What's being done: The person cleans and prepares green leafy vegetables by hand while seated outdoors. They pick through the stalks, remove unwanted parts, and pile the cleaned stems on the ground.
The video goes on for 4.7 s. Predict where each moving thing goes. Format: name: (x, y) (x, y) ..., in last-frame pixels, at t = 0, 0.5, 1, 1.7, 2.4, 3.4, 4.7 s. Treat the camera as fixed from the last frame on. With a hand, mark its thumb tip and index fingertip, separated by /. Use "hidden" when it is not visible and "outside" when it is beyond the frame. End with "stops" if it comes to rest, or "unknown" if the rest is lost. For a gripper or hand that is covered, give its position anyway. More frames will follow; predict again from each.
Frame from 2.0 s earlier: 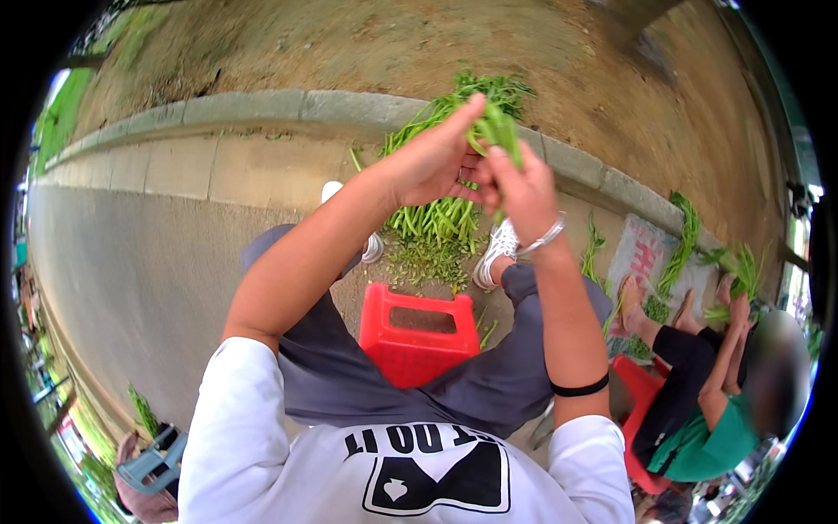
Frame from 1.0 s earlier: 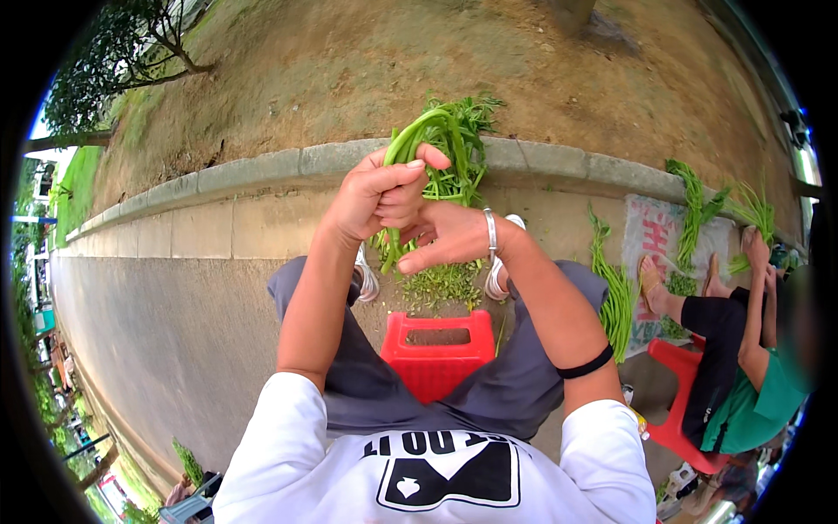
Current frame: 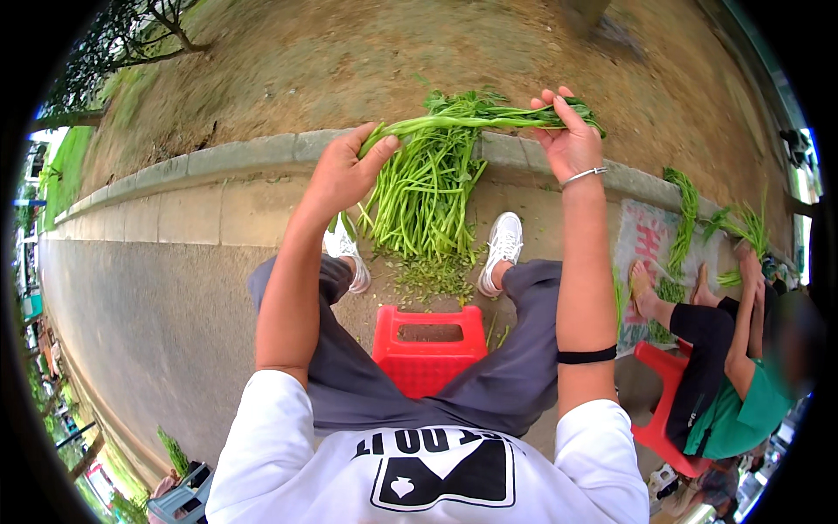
small bunch of water spinach stalks: (478, 121) (381, 115) (437, 144) (426, 160) (457, 148) (369, 142) (374, 138)
left hand: (396, 140)/(396, 141) (381, 129)/(373, 121) (442, 157)/(435, 162) (440, 169)/(435, 162) (443, 145)/(452, 163) (368, 102)/(379, 101) (366, 103)/(390, 96)
right hand: (559, 101)/(562, 90) (607, 111)/(610, 108) (463, 132)/(463, 120) (440, 152)/(443, 150) (474, 101)/(468, 106) (404, 201)/(399, 201) (388, 216)/(388, 208)

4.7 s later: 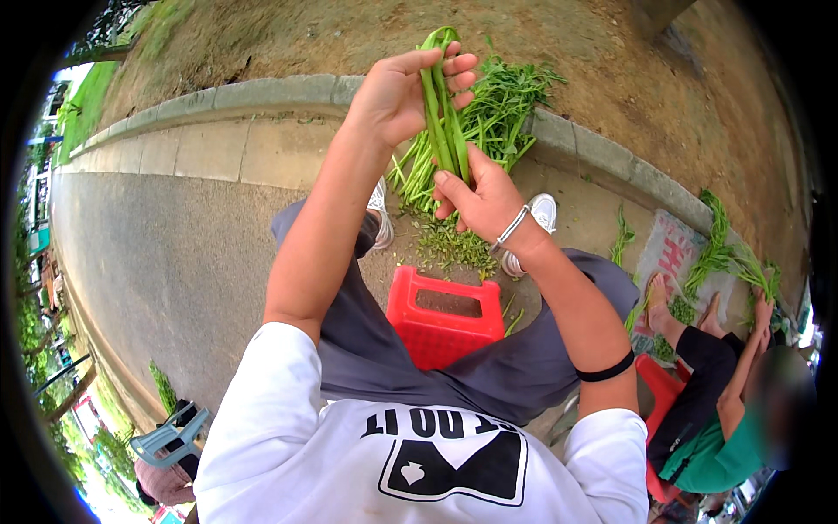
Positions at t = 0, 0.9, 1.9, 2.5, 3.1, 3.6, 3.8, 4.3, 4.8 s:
small bunch of water spinach stalks: (436, 89) (411, 91) (404, 99) (410, 95) (410, 91) (416, 89) (420, 88) (407, 87) (409, 84)
left hand: (433, 51)/(460, 49) (402, 39)/(421, 42) unknown
right hand: (438, 177)/(438, 168) (455, 208)/(447, 207) (455, 167)/(440, 177) (463, 162)/(449, 169) (480, 138)/(472, 138) (492, 138)/(484, 138) (494, 136)/(491, 139) (489, 138)/(483, 142) (494, 130)/(490, 138)

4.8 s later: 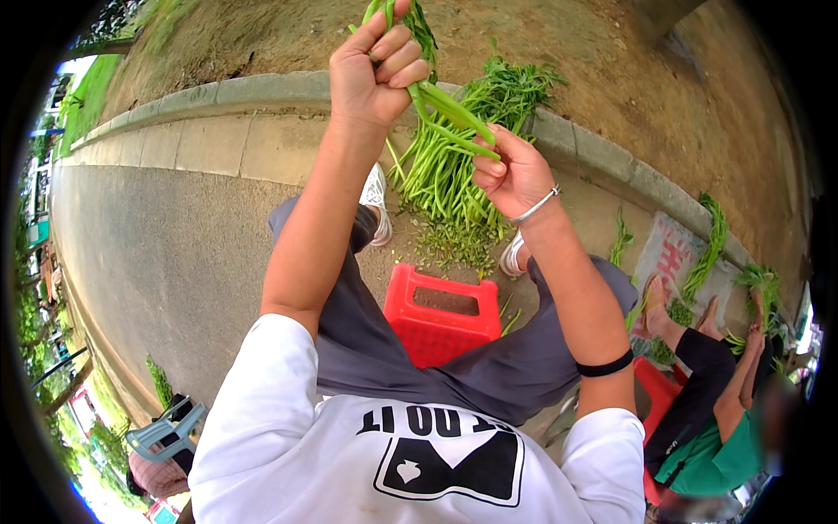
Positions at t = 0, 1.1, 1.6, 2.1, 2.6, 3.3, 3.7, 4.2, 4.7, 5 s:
small bunch of water spinach stalks: (411, 79) (396, 81) (409, 83) (420, 83) (428, 86) (404, 73) (396, 63) (424, 62) (446, 65) (439, 64)
left hand: (377, 15)/(402, 3) (374, 28)/(404, 21) (389, 30)/(411, 28) (405, 25)/(444, 20) (418, 30)/(454, 27) (395, 23)/(425, 19) (390, 22)/(441, 12) (419, 39)/(475, 37) (439, 47)/(494, 49) (429, 43)/(484, 43)
right hand: (495, 126)/(491, 134) (462, 142)/(455, 141) (471, 134)/(472, 139) (486, 139)/(489, 138) (486, 155)/(488, 153) (437, 300)/(446, 299) (454, 241)/(453, 232) (471, 164)/(464, 151) (463, 124)/(473, 86) (464, 134)/(450, 116)

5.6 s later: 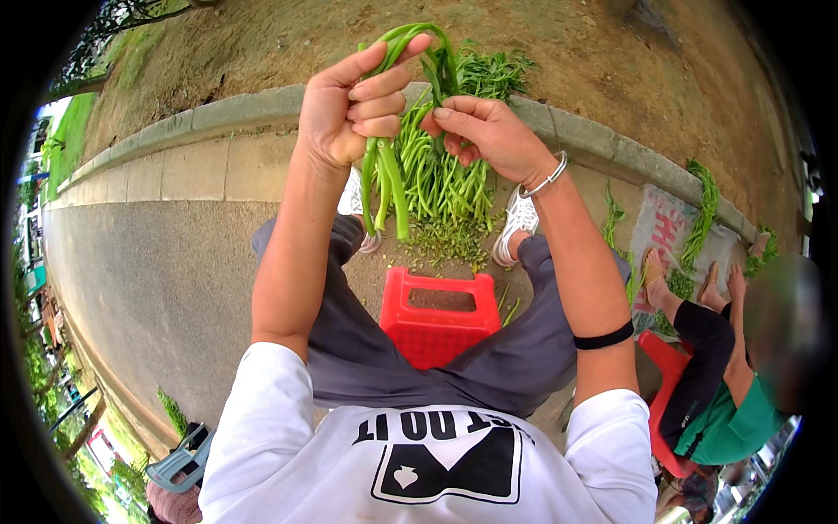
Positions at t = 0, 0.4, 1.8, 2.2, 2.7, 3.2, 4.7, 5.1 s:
small bunch of water spinach stalks: (385, 68) (394, 63) (372, 49) (369, 52) (351, 50) hidden (372, 58) (415, 96)
left hand: (377, 48)/(429, 39) (436, 85)/(420, 53) (397, 69)/(413, 36) (378, 80)/(418, 40) (343, 81)/(406, 30) unknown
right hand: (439, 114)/(427, 129) (449, 106)/(436, 121) (436, 244)/(460, 239) (421, 169)/(423, 134) (397, 183)/(379, 173) (395, 171)/(389, 175) (416, 157)/(396, 157) (445, 138)/(428, 135)

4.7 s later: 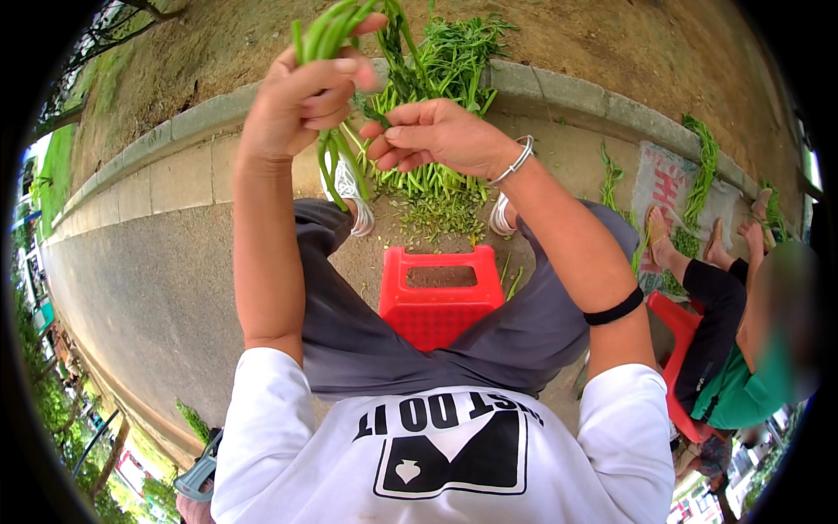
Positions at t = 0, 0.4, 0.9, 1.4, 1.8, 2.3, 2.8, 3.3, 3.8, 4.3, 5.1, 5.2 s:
small bunch of water spinach stalks: (325, 37) (378, 68) (376, 50) (317, 39) (325, 34) (333, 35) (335, 38) (333, 34) (345, 43) (351, 37) (340, 36) (340, 36)
left hand: (346, 65)/(374, 22) (409, 88)/(407, 67) (394, 79)/(397, 48) (347, 61)/(360, 30) (345, 62)/(368, 31) (348, 73)/(377, 30) (343, 84)/(382, 30) (354, 66)/(374, 22) (391, 72)/(378, 40) (406, 72)/(388, 30) (393, 61)/(368, 17) (389, 57)/(363, 15)
right hand: (388, 133)/(368, 135) (415, 108)/(398, 107) (443, 94)/(441, 73) (450, 187)/(450, 190) (462, 193)/(445, 191) (438, 133)/(432, 108) (420, 119)/(423, 97) (422, 110)/(417, 118) (429, 115)/(396, 102) (427, 116)/(393, 108) (415, 106)/(400, 116) (415, 115)/(403, 124)

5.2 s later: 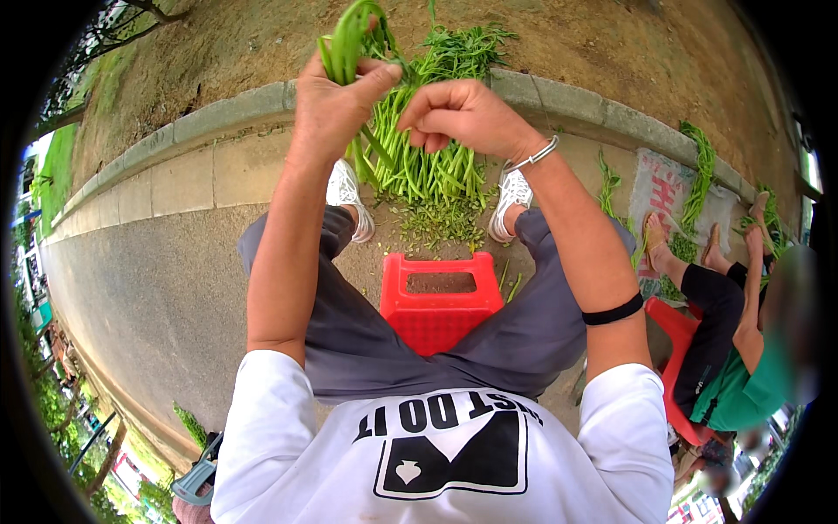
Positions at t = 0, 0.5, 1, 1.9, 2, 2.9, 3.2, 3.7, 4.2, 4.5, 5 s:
small bunch of water spinach stalks: (346, 45) (336, 41) (355, 45) (350, 46) (346, 47) (322, 40) (313, 36) (315, 41) (342, 41) (352, 39) (339, 40)
left hand: (394, 66)/(368, 24) (388, 63)/(367, 24) (401, 71)/(384, 29) (395, 73)/(380, 34) (391, 72)/(375, 34) (350, 44)/(354, 24) (319, 34)/(350, 19) (314, 29)/(358, 16) (339, 36)/(392, 21) (346, 41)/(402, 27) (328, 37)/(386, 20)
right hand: (418, 123)/(405, 132) (418, 98)/(395, 94) (410, 101)/(394, 109) (407, 148)/(379, 153) (409, 169)/(381, 175) (439, 228)/(419, 223) (439, 214)/(419, 213) (418, 109)/(412, 112) (432, 85)/(438, 70) (425, 88)/(436, 72) (429, 86)/(428, 84)

